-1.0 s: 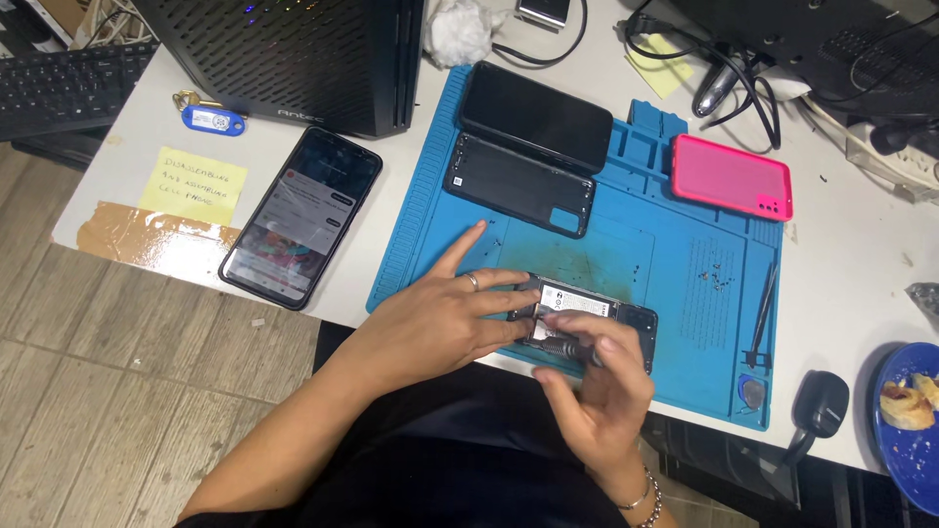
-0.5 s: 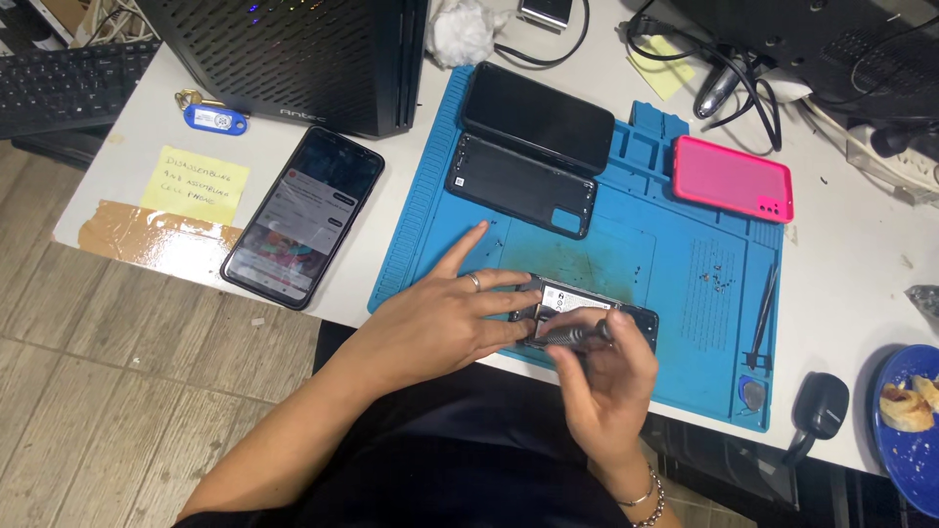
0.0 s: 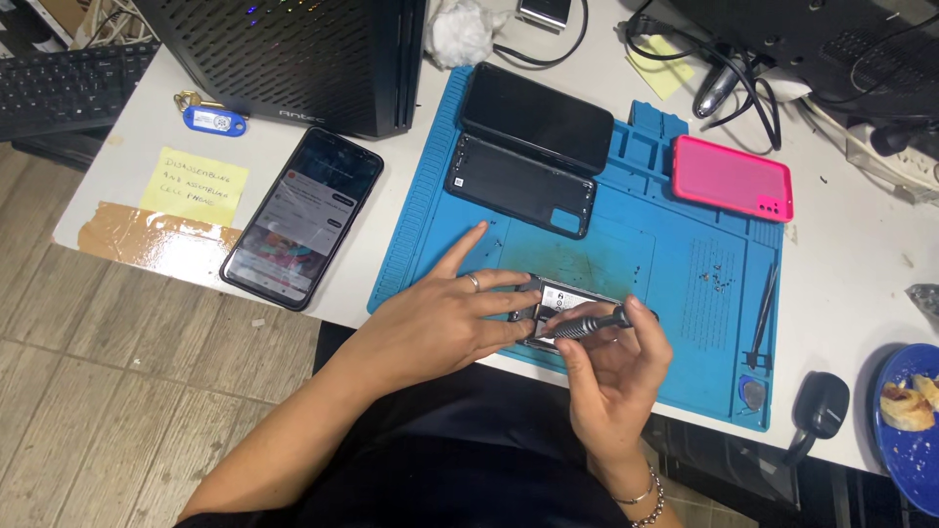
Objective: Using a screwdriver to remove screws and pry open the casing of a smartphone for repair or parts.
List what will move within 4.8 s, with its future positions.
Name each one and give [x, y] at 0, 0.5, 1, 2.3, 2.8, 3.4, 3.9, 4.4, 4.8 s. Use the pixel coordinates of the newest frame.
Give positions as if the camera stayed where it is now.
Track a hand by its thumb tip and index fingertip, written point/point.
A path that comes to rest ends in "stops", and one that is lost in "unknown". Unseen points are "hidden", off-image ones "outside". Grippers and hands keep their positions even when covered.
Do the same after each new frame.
metal precision screwdriver: [581, 326] [583, 311] [565, 411] [535, 396] stops
right hand: [562, 342]/[626, 302] [560, 331]/[618, 271] [543, 398]/[572, 404] [525, 392]/[530, 413] stops

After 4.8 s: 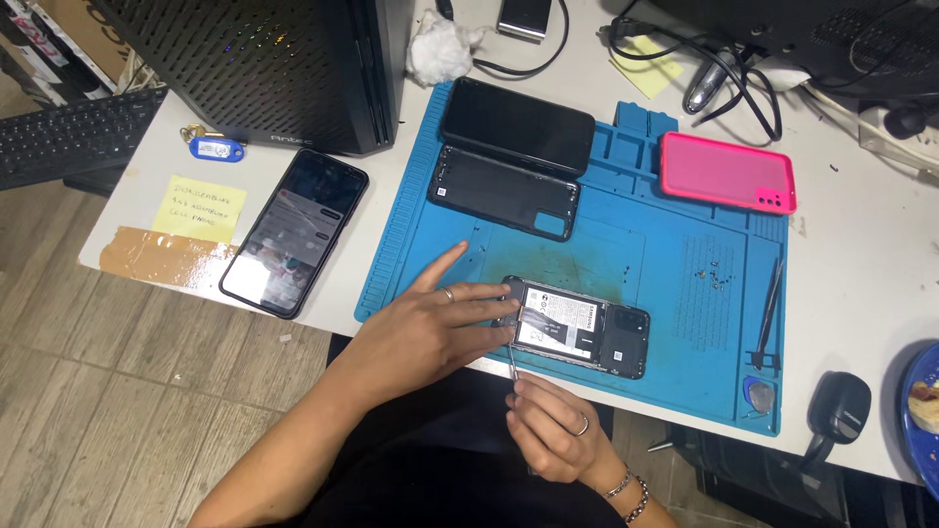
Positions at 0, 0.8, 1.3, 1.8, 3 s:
metal precision screwdriver: [519, 399] [556, 417] [553, 416] [618, 403] [544, 314]
left hand: [501, 350]/[518, 338] [517, 353]/[523, 329] [539, 355]/[544, 349] [427, 235]/[426, 235] [507, 370]/[518, 298]
right hand: [509, 394]/[511, 417] [541, 404]/[550, 421] [539, 409]/[549, 424] [584, 393]/[606, 405] [539, 333]/[589, 289]

